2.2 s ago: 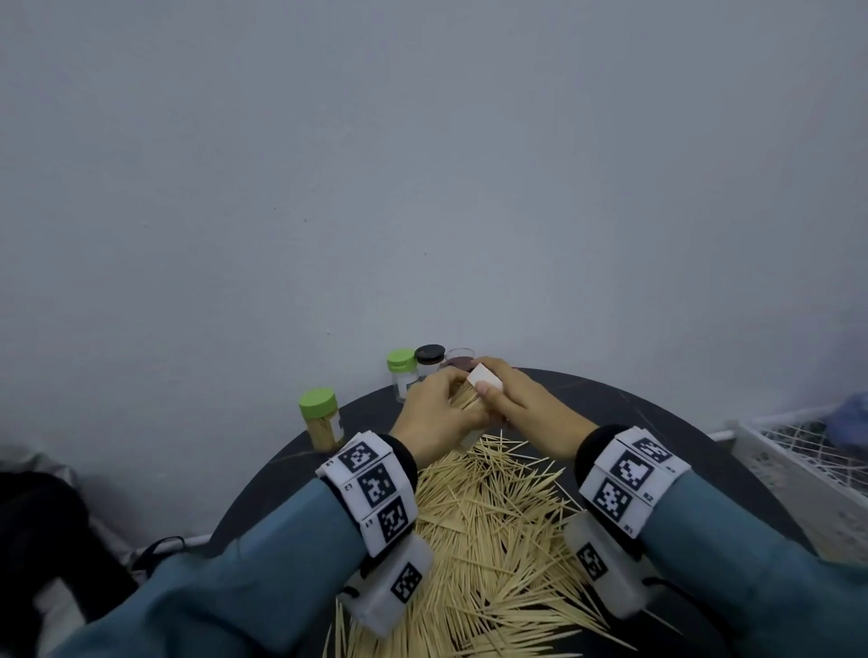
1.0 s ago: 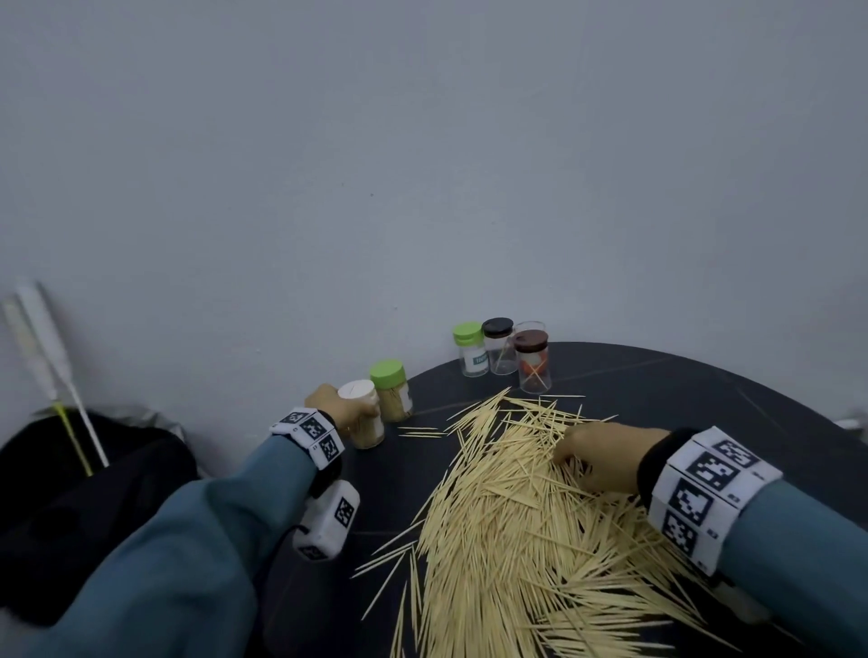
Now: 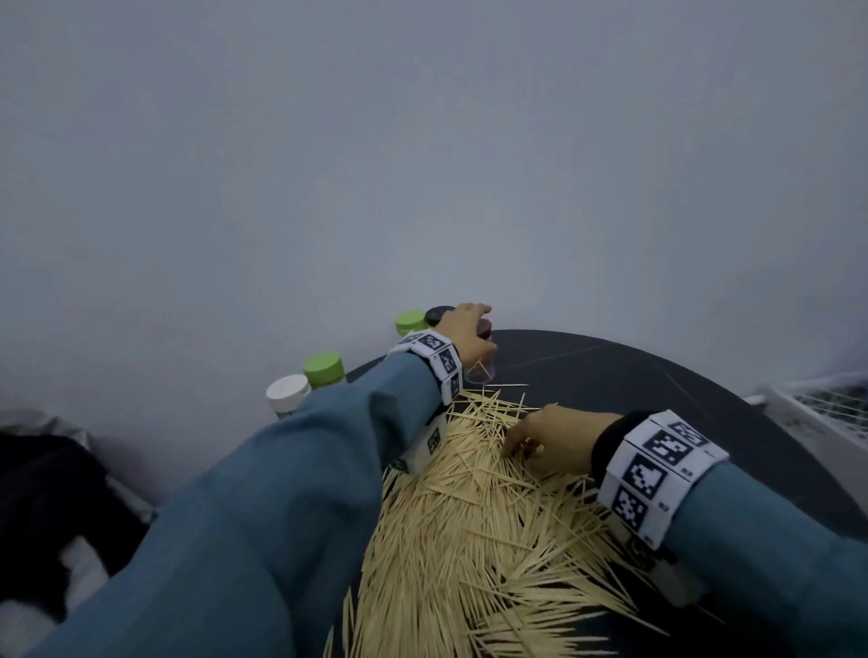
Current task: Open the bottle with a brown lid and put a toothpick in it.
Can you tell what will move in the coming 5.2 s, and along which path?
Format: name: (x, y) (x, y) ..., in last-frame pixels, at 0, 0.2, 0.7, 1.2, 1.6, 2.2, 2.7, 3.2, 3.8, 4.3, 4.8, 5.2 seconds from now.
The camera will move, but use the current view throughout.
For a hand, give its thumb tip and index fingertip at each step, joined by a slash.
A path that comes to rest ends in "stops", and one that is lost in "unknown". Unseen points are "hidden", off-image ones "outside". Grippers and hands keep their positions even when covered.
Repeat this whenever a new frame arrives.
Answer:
clear plastic bottle: (481, 365) (482, 365) (472, 362) (437, 386) (436, 417) (442, 403) (467, 415) (471, 431) (446, 431) (438, 432) (437, 425) (440, 425)
brown lid: (483, 328) (485, 331) (471, 325) (450, 340) (462, 398) (469, 389) (499, 405) (548, 413) (704, 552) hidden hidden hidden
left hand: (494, 347)/(487, 308) (491, 355)/(490, 316) (477, 349)/(471, 311) (468, 372)/(457, 322) (480, 426)/(455, 379) (489, 421)/(469, 383) (521, 443)/(494, 400) (504, 433)/(495, 391) (487, 423)/(474, 383) (480, 423)/(467, 382) (478, 419)/(464, 381) (477, 416)/(461, 380)
right hand: (523, 450)/(493, 446) (525, 450)/(494, 447) (524, 454)/(495, 449) (523, 453)/(495, 450) (476, 362)/(466, 375) (467, 395)/(464, 374) (496, 418)/(491, 390) (562, 443)/(543, 394) (671, 549)/(673, 509) (597, 526)/(594, 517) (497, 530)/(561, 513) (506, 501)/(526, 478)

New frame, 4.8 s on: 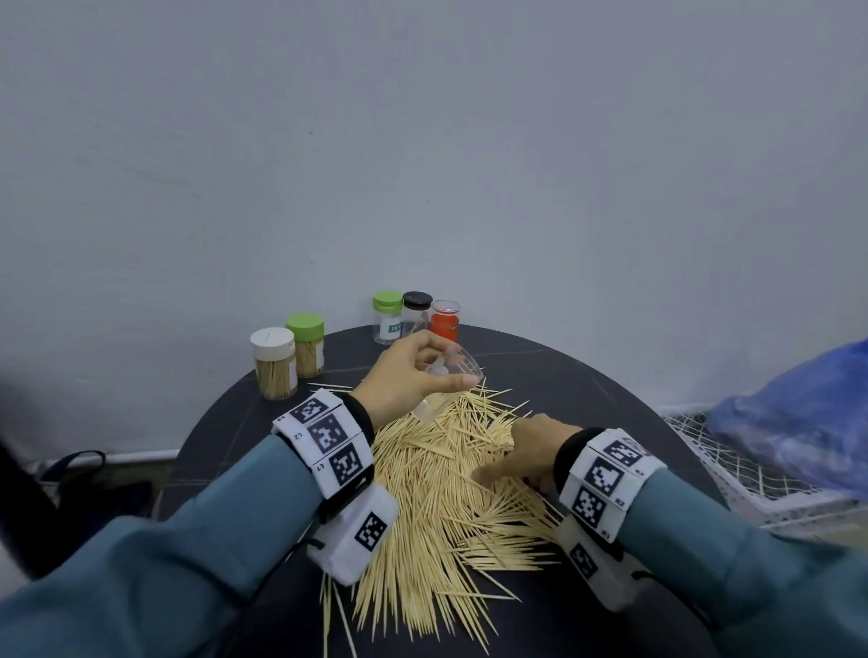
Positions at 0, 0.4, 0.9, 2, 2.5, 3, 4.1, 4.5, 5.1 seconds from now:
clear plastic bottle: (446, 381) (444, 383) (440, 382) (437, 401) (439, 392) (435, 381) (432, 381) (404, 357) (394, 353)
bunch of toothpicks: hidden hidden (491, 435) (485, 318) (473, 334) (448, 364) (431, 388) (403, 365) (395, 361)
left hand: (481, 380)/(460, 352) (474, 380)/(456, 351) (469, 379)/(453, 353) (475, 394)/(455, 372) (476, 377)/(459, 352) (464, 366)/(454, 341) (469, 364)/(449, 347) (424, 338)/(411, 323) (413, 333)/(398, 317)
right hand: (471, 478)/(522, 467) (476, 457)/(489, 443) (484, 436)/(495, 457) (472, 310)/(463, 313) (469, 319)/(453, 319) (441, 341)/(438, 351) (447, 334)/(425, 322) (430, 329)/(423, 329) (438, 410)/(429, 389)

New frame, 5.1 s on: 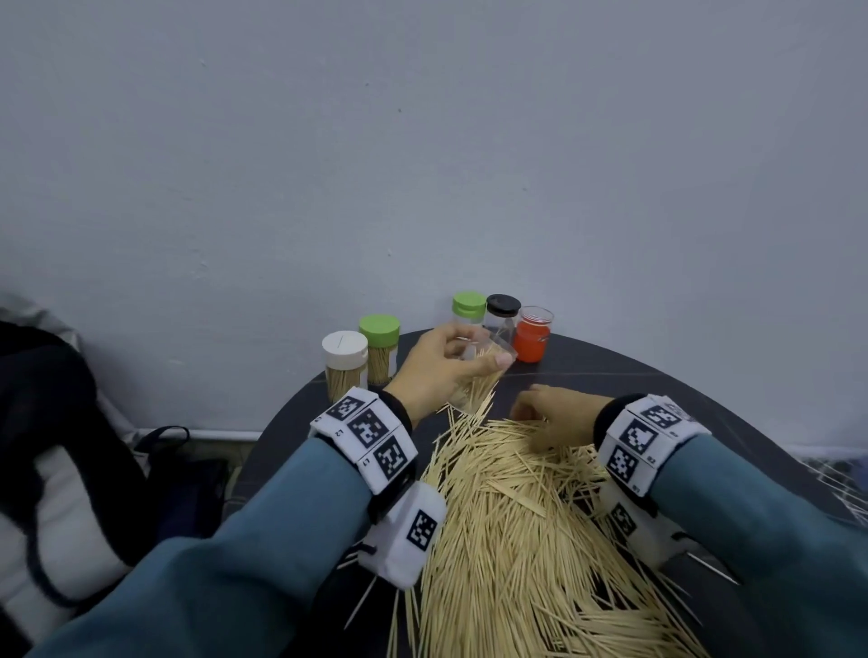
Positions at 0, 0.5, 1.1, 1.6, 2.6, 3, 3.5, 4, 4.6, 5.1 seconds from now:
clear plastic bottle: (479, 376) (481, 379) (481, 379) (479, 385) (527, 437) (533, 429) (523, 423) stops
bunch of toothpicks: (479, 385) (481, 390) (482, 390) (483, 393) (526, 448) hidden hidden hidden hidden hidden
bunch of toothpicks: hidden hidden (549, 430) (564, 380) (607, 317) (585, 352) (550, 396) (557, 392) (566, 386) (544, 407)
left hand: (504, 355)/(485, 331) (507, 363)/(492, 338) (506, 363)/(487, 336) (513, 364)/(492, 339) (560, 436)/(549, 400) (566, 414)/(557, 385) (559, 404)/(556, 371) (556, 408)/(547, 390) (557, 409)/(549, 383) (558, 406)/(553, 378)
right hand: (523, 443)/(512, 414) (528, 447)/(524, 429) (544, 431)/(546, 439) (560, 390)/(559, 403) (591, 309)/(593, 312) (578, 340)/(551, 339) (546, 361)/(515, 365) (563, 355)/(536, 354) (581, 343)/(553, 329) (555, 355)/(511, 357)

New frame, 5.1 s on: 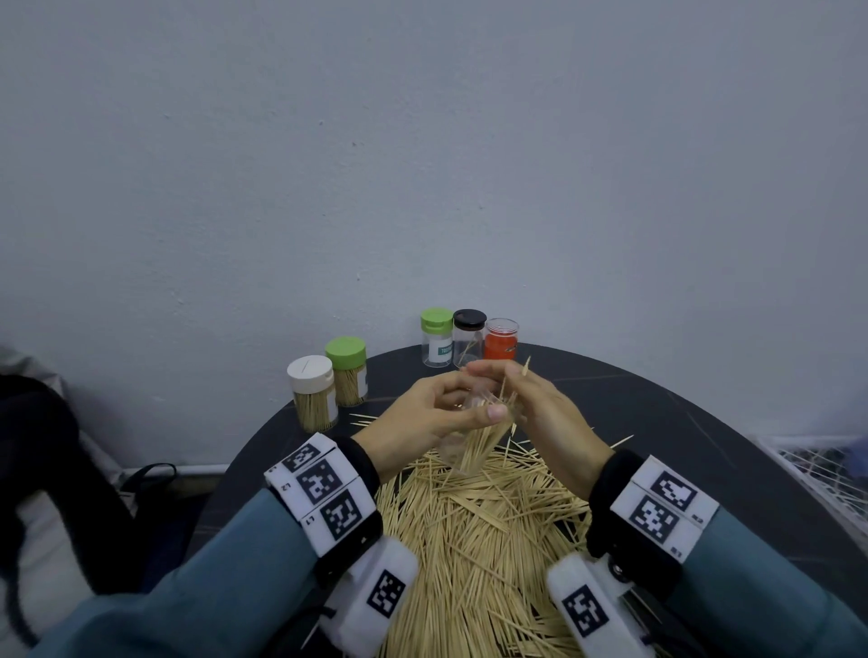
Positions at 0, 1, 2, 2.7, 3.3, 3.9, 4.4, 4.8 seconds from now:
clear plastic bottle: (473, 430) (463, 416) (459, 420) (458, 419) (449, 408) (486, 452) (472, 431) (473, 435)
bunch of toothpicks: (496, 414) (468, 420) (463, 426) (462, 423) (455, 413) hidden hidden hidden
bunch of toothpicks: hidden hidden hidden (525, 448) (522, 408) (554, 335) (505, 380) (488, 415)
left hand: (502, 411)/(503, 385) (489, 399)/(486, 372) (485, 405)/(479, 378) (484, 401)/(480, 376) (474, 389)/(470, 367) (513, 450)/(520, 411) (500, 410)/(510, 380) (496, 417)/(505, 395)
right hand: (503, 362)/(463, 367) (512, 418)/(500, 401) (541, 491)/(524, 452) (523, 462)/(526, 452) (513, 419)/(522, 435) (540, 315)/(529, 327) (496, 362)/(461, 348) (506, 355)/(472, 363)

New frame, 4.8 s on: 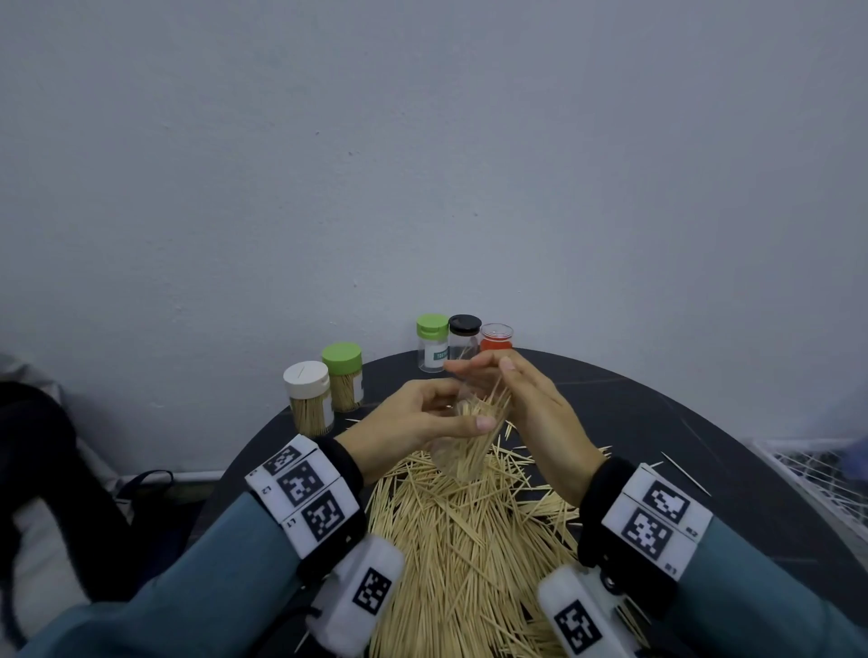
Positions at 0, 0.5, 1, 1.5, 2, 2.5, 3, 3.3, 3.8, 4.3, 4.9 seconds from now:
clear plastic bottle: (465, 438) (448, 406) (444, 405) (457, 401) (474, 414) (471, 411) (469, 414) (471, 416) (469, 423) (468, 423) (465, 429)
bunch of toothpicks: (480, 418) (455, 400) (448, 410) (465, 408) (483, 420) (480, 418) stops
bunch of toothpicks: hidden hidden hidden hidden hidden hidden hidden hidden (530, 486) (532, 458) (531, 384)
left hand: (488, 421)/(497, 399) (473, 425)/(470, 375) (473, 438)/(471, 375) (484, 425)/(476, 373) (500, 436)/(492, 381) (499, 432)/(488, 378) (498, 432)/(488, 381) (498, 437)/(490, 386) (498, 442)/(489, 390) stops
right hand: (498, 359)/(464, 367) (478, 386)/(475, 373) (469, 395)/(471, 401) (539, 411)/(538, 391) (644, 455)/(646, 453) (577, 503)/(564, 449) (580, 487)/(563, 457) (533, 526)/(536, 479) (523, 496)/(529, 487) (523, 458)/(533, 484) (516, 378)/(510, 382)

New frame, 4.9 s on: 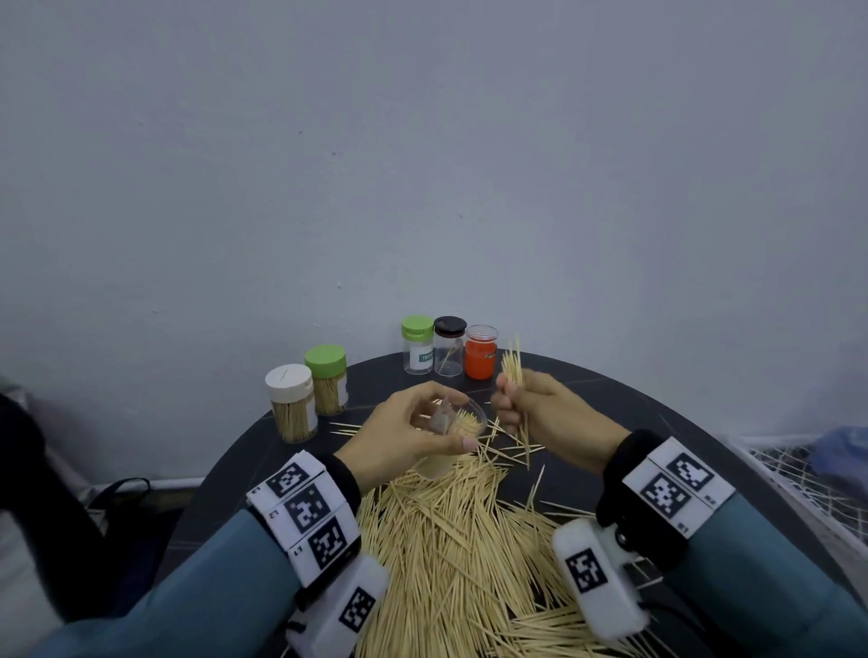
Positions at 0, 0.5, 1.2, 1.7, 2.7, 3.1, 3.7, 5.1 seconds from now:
clear plastic bottle: (450, 431) (468, 460) (454, 444) (453, 445) (437, 418) (425, 398) (429, 410) (412, 394)
bunch of toothpicks: (515, 385) (513, 375) (472, 406) (473, 419) (449, 405) (432, 402) (432, 414) (418, 393)
left hand: (481, 443)/(471, 398) (495, 460)/(489, 424) (480, 439)/(477, 409) (483, 442)/(477, 410) (471, 431)/(459, 382) (451, 431)/(447, 371) (457, 442)/(455, 384) (434, 408)/(419, 363)
right hand: (501, 380)/(495, 383) (503, 353)/(490, 356) (482, 367)/(450, 387) (485, 365)/(451, 396) (467, 385)/(456, 385) (458, 401)/(463, 398) (452, 398)/(447, 394) (449, 505)/(419, 474)

